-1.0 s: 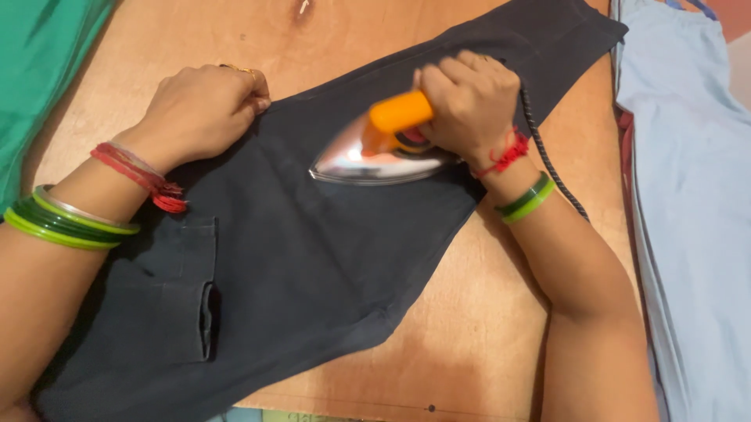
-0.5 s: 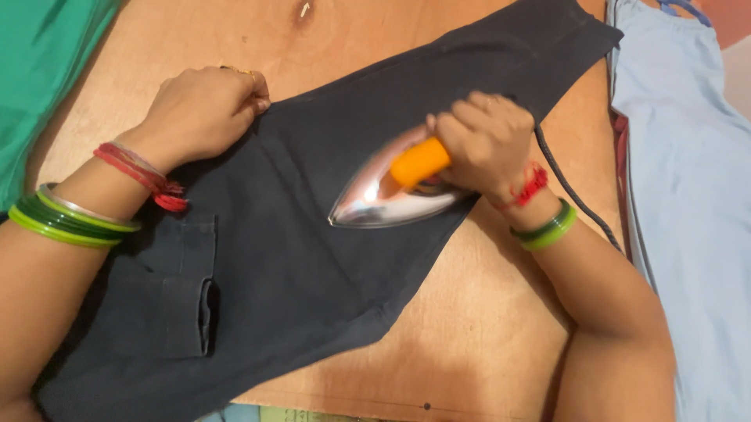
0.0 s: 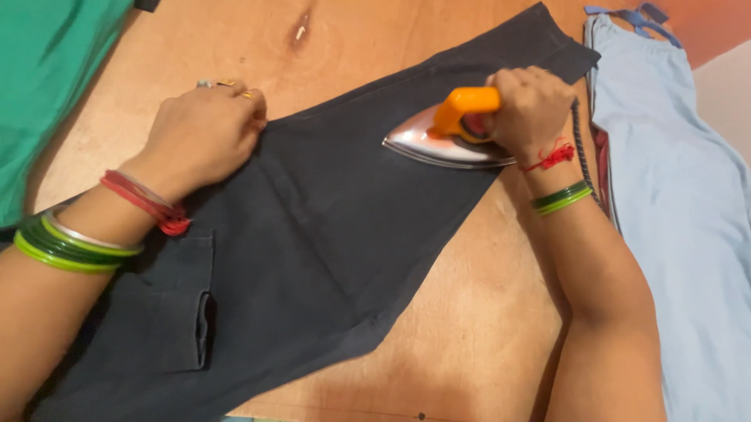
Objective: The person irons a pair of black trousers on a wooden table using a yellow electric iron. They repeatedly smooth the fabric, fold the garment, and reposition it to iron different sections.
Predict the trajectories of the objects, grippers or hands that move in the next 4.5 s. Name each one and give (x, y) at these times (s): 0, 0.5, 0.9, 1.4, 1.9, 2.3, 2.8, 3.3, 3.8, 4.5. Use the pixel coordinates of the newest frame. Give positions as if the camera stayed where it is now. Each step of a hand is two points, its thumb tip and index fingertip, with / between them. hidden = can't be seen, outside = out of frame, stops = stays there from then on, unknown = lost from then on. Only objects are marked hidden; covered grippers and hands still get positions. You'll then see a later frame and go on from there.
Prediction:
yellow-handled electric iron: (464, 129) (547, 76) (531, 83) (564, 57) (544, 63) (558, 52) (548, 78) (558, 68) (536, 83) (370, 224)
left hand: (260, 121)/(257, 114) (330, 211)/(339, 154) (329, 210)/(339, 155) (332, 209)/(342, 154) (333, 206)/(344, 151) (330, 208)/(342, 157) (324, 213)/(337, 160) (325, 206)/(338, 156) (318, 207)/(333, 157) (302, 181)/(329, 157)
right hand: (475, 98)/(498, 93) (570, 59)/(589, 54) (555, 69)/(573, 65) (588, 41)/(607, 32) (588, 42)/(591, 45) (594, 33)/(601, 33) (592, 52)/(602, 58) (592, 44)/(600, 47) (568, 69)/(588, 46) (372, 205)/(385, 183)

